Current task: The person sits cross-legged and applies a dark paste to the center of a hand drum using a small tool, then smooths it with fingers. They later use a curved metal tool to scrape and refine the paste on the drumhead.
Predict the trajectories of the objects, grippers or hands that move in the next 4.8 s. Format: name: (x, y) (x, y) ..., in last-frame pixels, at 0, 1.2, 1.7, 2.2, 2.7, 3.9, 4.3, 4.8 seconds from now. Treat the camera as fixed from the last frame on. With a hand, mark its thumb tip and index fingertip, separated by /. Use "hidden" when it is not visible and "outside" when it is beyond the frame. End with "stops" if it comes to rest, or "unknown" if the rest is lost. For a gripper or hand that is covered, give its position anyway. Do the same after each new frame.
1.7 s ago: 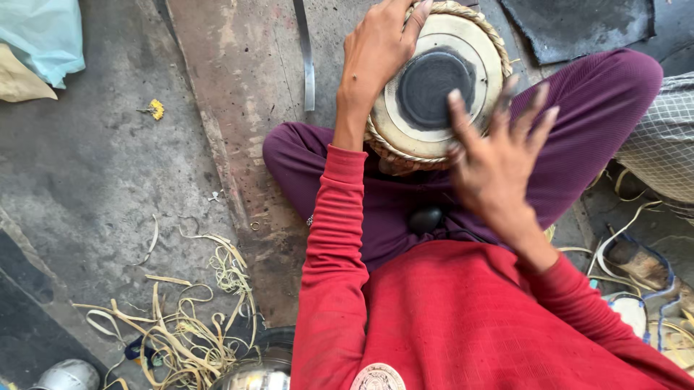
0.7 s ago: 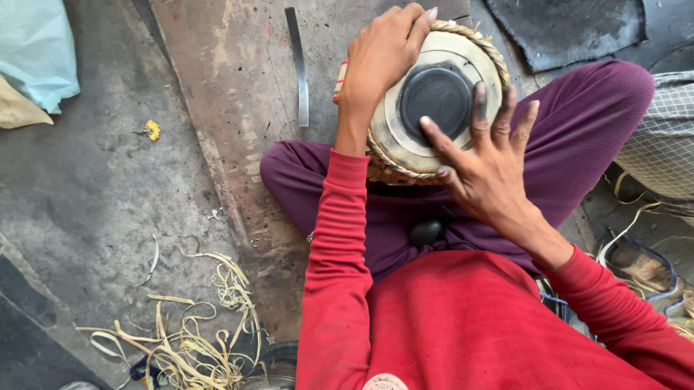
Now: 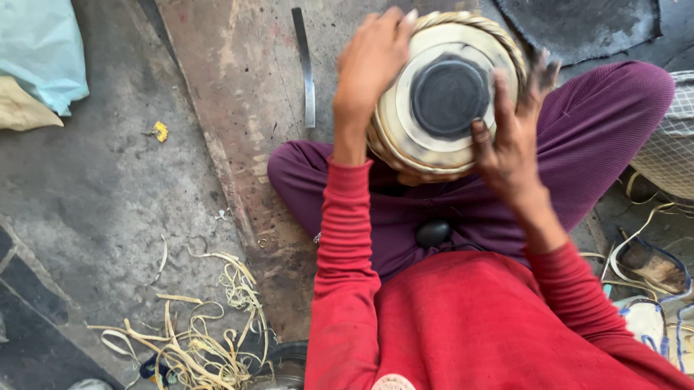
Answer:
left hand: (409, 18)/(400, 23) (431, 24)/(420, 17) (424, 25)/(414, 14) (414, 33)/(400, 25) (374, 69)/(346, 64) (414, 36)/(399, 25) (406, 40)/(390, 27) (404, 41)/(390, 27)
right hand: (474, 115)/(495, 76) (436, 161)/(430, 115) (450, 123)/(449, 83) (440, 135)/(429, 103) (480, 100)/(479, 63) (445, 129)/(428, 95) (440, 149)/(439, 106) (444, 145)/(439, 103)

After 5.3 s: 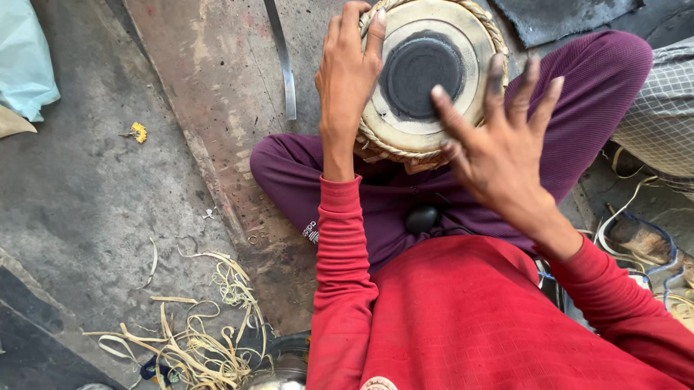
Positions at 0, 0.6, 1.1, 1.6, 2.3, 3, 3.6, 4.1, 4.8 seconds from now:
left hand: (378, 20)/(364, 10) (368, 26)/(353, 17) (366, 29)/(353, 18) (366, 25)/(353, 15) (361, 26)/(349, 14) (359, 25)/(347, 13) (359, 26)/(348, 12) (359, 27)/(347, 13) (359, 30)/(344, 23)
right hand: (433, 120)/(428, 80) (431, 120)/(425, 78) (427, 133)/(418, 91) (429, 117)/(417, 79) (404, 116)/(391, 80) (413, 102)/(406, 62) (427, 102)/(419, 62) (425, 110)/(416, 71) (433, 129)/(413, 99)

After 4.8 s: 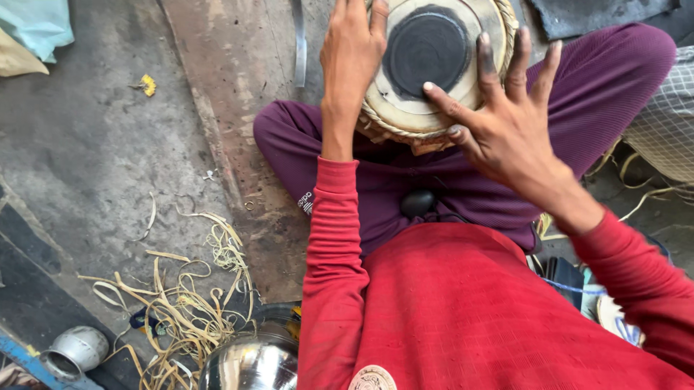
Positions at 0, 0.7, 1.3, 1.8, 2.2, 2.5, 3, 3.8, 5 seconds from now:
curved metal scraper strip: (300, 35) (300, 35) (300, 35) (307, 11) (464, 75) (543, 127) (558, 159) (449, 128) (272, 59)
left hand: outside outside (299, 9)/(279, 9) (299, 57)/(270, 36) (354, 120)/(362, 110) (442, 166)/(424, 147) (448, 181)/(431, 164) (397, 173)/(382, 162) (270, 67)/(261, 67)
right hand: (443, 110)/(426, 77) (451, 95)/(428, 57) (524, 103)/(563, 54) (525, 124)/(558, 87) (475, 157)/(472, 101) (492, 155)/(467, 112) (502, 181)/(469, 142) (424, 155)/(401, 149) (454, 168)/(446, 156)

